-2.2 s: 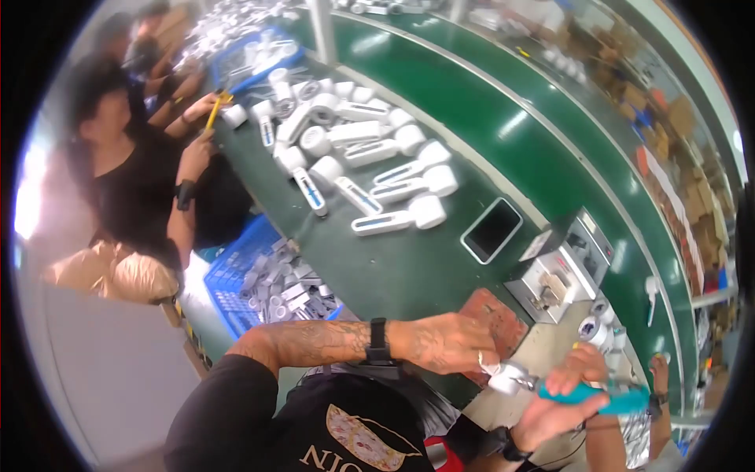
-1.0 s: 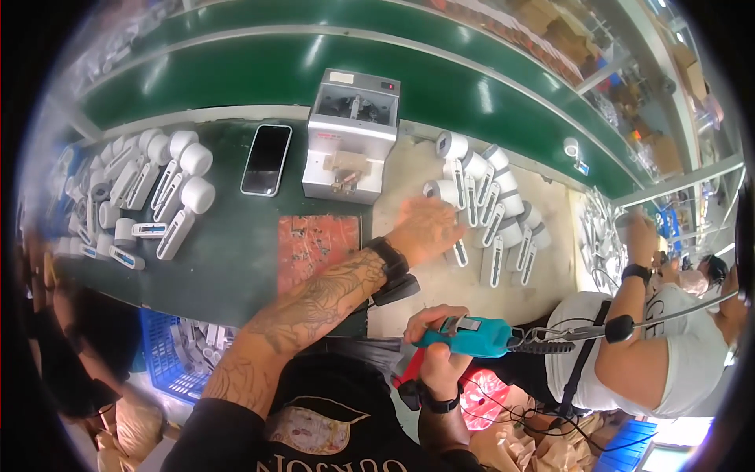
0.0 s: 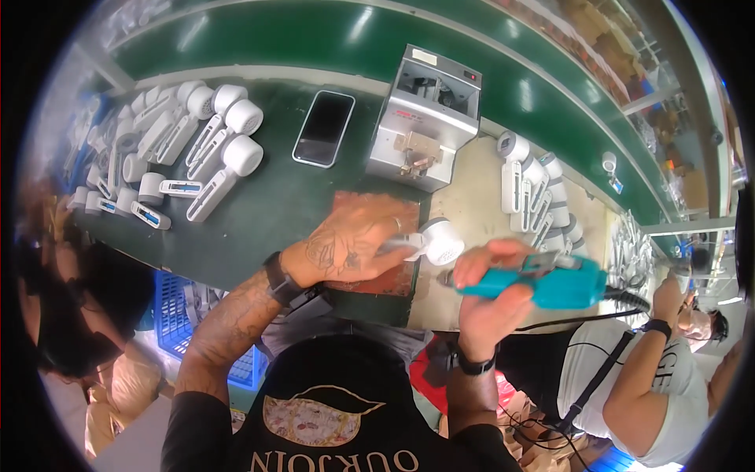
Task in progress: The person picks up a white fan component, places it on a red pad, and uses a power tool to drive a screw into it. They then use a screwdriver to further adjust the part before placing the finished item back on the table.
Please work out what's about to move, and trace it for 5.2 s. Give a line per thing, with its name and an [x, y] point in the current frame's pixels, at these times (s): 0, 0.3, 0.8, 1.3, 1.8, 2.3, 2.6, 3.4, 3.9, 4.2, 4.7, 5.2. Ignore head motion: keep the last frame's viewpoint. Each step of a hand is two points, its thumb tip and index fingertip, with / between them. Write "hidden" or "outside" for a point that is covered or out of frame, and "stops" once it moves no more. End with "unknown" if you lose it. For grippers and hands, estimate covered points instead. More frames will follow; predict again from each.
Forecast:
teal electric screwdriver: [540, 284] [524, 157] [498, 155] [497, 199] [498, 181] [479, 131] [511, 222] [487, 219] [533, 328] [514, 319] [508, 347] [513, 354]
white handheld fan: [425, 242] [417, 237] [405, 233] [408, 234] [412, 234] [405, 232] [409, 231] [393, 226] [212, 172] [75, 171] hidden hidden
white handheld fan: [512, 168] [512, 168] [512, 168] [512, 168] [512, 168] [512, 168] [512, 168] [512, 168] [512, 168] [512, 168] [512, 168] [497, 171]
left hand: [406, 248]/[411, 225] [403, 252]/[412, 218] [399, 246]/[407, 214] [403, 248]/[407, 221] [402, 248]/[409, 219] [397, 245]/[407, 218] [398, 240]/[409, 213] [396, 241]/[407, 214] [228, 203]/[216, 178] [117, 152]/[116, 141] [515, 222]/[510, 188] [507, 186]/[490, 176]
right hand: [521, 292]/[487, 239] [499, 136]/[474, 126] [464, 141]/[448, 142] [469, 190]/[453, 179] [468, 172]/[450, 175] [450, 121]/[437, 123] [484, 220]/[466, 192] [457, 218]/[447, 214] [559, 340]/[521, 295] [524, 341]/[500, 299] [474, 365]/[467, 315] [479, 373]/[476, 322]

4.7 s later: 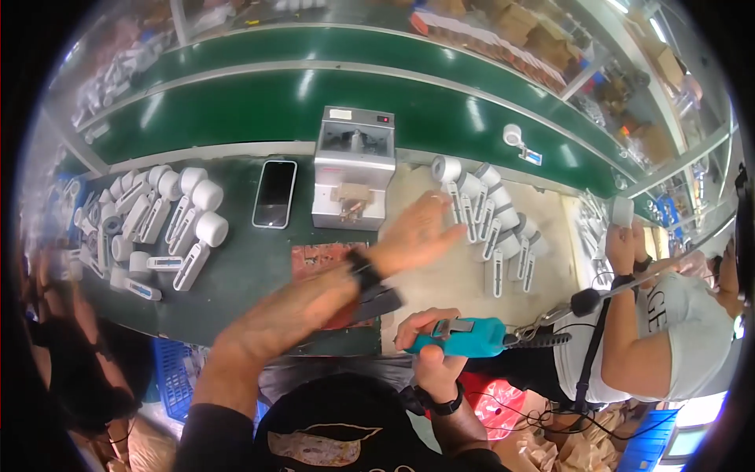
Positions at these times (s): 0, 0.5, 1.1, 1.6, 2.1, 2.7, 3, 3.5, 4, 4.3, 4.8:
teal electric screwdriver: [462, 337] [474, 345] [448, 297] [412, 258] [414, 258] [418, 257] [434, 226] [388, 156] [420, 219] [415, 223] [416, 225]
white handheld fan: [452, 188] [433, 190] [366, 276] [359, 285] [359, 285] [359, 285] [369, 276] [354, 278] [366, 277] stops
left hand: [454, 230]/[443, 201] [445, 201]/[429, 197] [354, 296]/[353, 276] [357, 296]/[355, 271] [355, 294]/[348, 278] [357, 293]/[349, 274] [359, 286]/[351, 268] [361, 292]/[359, 261] [360, 291]/[356, 260] [361, 293]/[358, 259] [360, 293]/[352, 261]
right hand: [429, 358]/[419, 320] [439, 367]/[434, 325] [427, 311]/[410, 276] [397, 267]/[381, 230] [385, 263]/[376, 226] [390, 265]/[377, 227] [416, 224]/[387, 197] [357, 154]/[350, 159] [390, 217]/[382, 209] [386, 224]/[380, 215] [387, 227]/[382, 221]

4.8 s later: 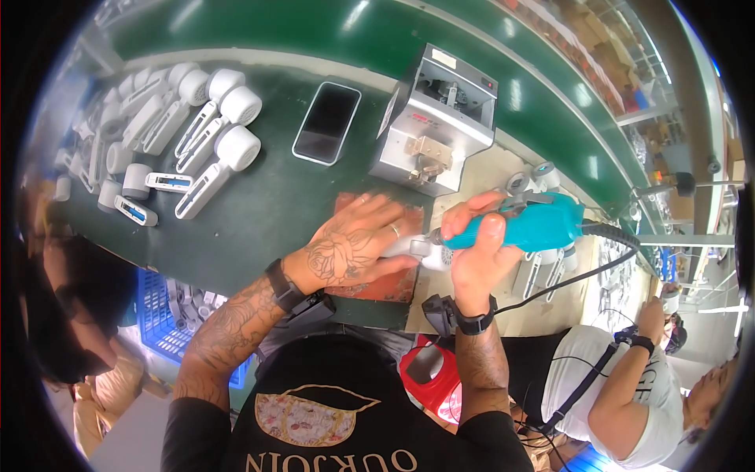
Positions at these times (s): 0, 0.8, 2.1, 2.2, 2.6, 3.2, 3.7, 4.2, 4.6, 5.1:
teal electric screwdriver: [517, 225] [514, 139] [518, 248] [512, 258] [515, 259] [487, 322] [512, 336] [523, 369] [535, 335] [535, 150]
white handheld fan: [421, 249] [407, 247] [420, 240] [415, 244] [424, 252] [94, 188] hidden hidden hidden hidden
white handheld fan: hidden hidden [499, 216] [499, 216] [499, 216] [499, 216] [499, 216] [498, 238] [469, 239] [412, 241]
left hand: [409, 265]/[410, 226] [405, 259]/[415, 220] [404, 253]/[417, 218] [405, 256]/[418, 223] [407, 266]/[423, 236] [113, 207]/[100, 201] [156, 159]/[144, 147] [512, 243]/[493, 233] [455, 252]/[449, 233] [402, 251]/[412, 223]
right hand: [492, 219]/[472, 202] [483, 123]/[467, 122] [482, 251]/[468, 227] [474, 256]/[467, 238] [497, 263]/[480, 241] [529, 332]/[504, 291] [497, 352]/[477, 305] [495, 386]/[490, 334] [520, 343]/[504, 306] [512, 135]/[491, 123]

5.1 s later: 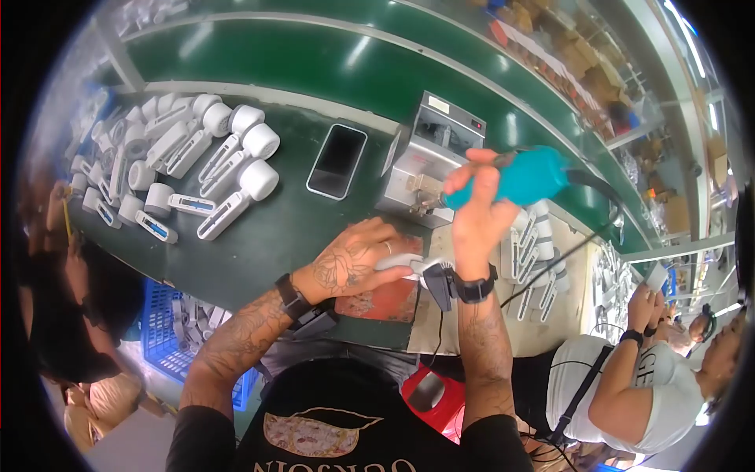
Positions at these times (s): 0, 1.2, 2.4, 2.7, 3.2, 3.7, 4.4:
teal electric screwdriver: [513, 179] [494, 236] [504, 263] [502, 262] [498, 258] [532, 319] [509, 296]
white handheld fan: [413, 264] [419, 267] [418, 263] [417, 264] [417, 264] [414, 282] [97, 201]
left hand: [404, 274]/[413, 249] [406, 280]/[410, 253] [402, 272]/[415, 248] [401, 274]/[416, 248] [403, 274]/[418, 249] [394, 294]/[400, 275] [103, 207]/[106, 202]
right hand: [492, 168]/[476, 160] [468, 228]/[454, 229] [487, 257]/[470, 236] [476, 256]/[462, 241] [470, 255]/[456, 248] [534, 311]/[515, 290] [493, 283]/[479, 286]

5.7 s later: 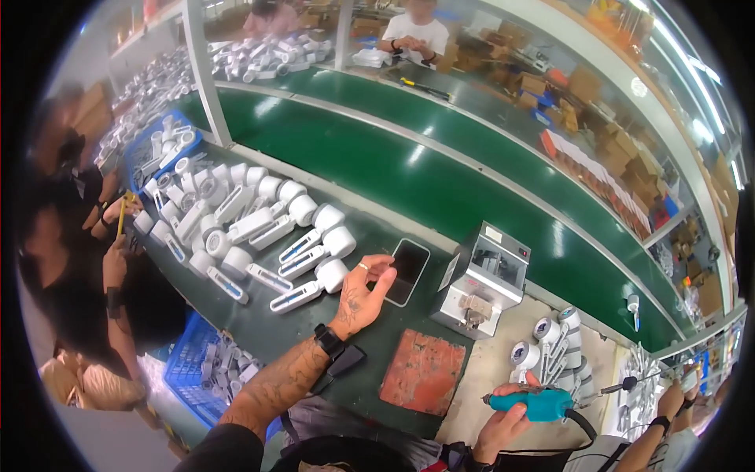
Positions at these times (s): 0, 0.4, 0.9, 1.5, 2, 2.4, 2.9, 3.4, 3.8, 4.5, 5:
teal electric screwdriver: [533, 404] [530, 401] [528, 399] [521, 422] [531, 392] [536, 393] [567, 413] [549, 437] [554, 439] [559, 408] [544, 304]
white handheld fan: [521, 363] [521, 363] [521, 363] [521, 363] [521, 363] [521, 363] [521, 363] [521, 363] [517, 376] [471, 377] [463, 369]
left hand: [391, 273]/[390, 262] [392, 273]/[394, 265] [387, 273]/[396, 271] [396, 272]/[396, 270] [394, 275]/[393, 275] [223, 380]/[211, 292] [467, 329]/[455, 309] [523, 382]/[512, 373] [512, 394]/[512, 375] [455, 384]/[463, 371] [450, 380]/[460, 358]
right hand: [523, 405]/[532, 377] [520, 401]/[529, 374] [520, 400]/[526, 376] [512, 419]/[521, 394] [523, 391]/[529, 368] [528, 390]/[535, 367] [563, 417]/[562, 387] [537, 436]/[541, 408] [543, 437]/[548, 413] [563, 417]/[536, 390] [533, 295]/[516, 287]

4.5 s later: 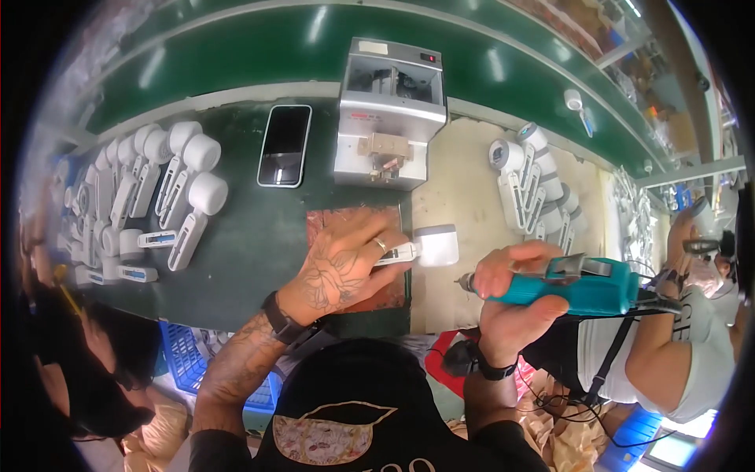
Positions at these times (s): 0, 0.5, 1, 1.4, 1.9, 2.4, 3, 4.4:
teal electric screwdriver: [560, 287] [482, 111] [509, 185] [490, 200] [470, 184] [453, 129] [504, 235] [523, 291]
white handheld fan: [418, 249] [403, 241] [407, 239] [402, 244] [396, 242] [390, 249] [401, 242] [133, 225]
left hand: [402, 263]/[406, 242] [394, 259]/[396, 226] [396, 258]/[398, 220] [394, 262]/[396, 226] [394, 258]/[393, 222] [384, 260]/[395, 224] [387, 252]/[394, 223] [157, 259]/[149, 249]
right hand: [570, 310]/[517, 254] [452, 99]/[425, 99] [468, 173]/[439, 154] [459, 211]/[434, 179] [436, 184]/[420, 180] [410, 120]/[397, 129] [468, 250]/[444, 204] [570, 297]/[517, 261]

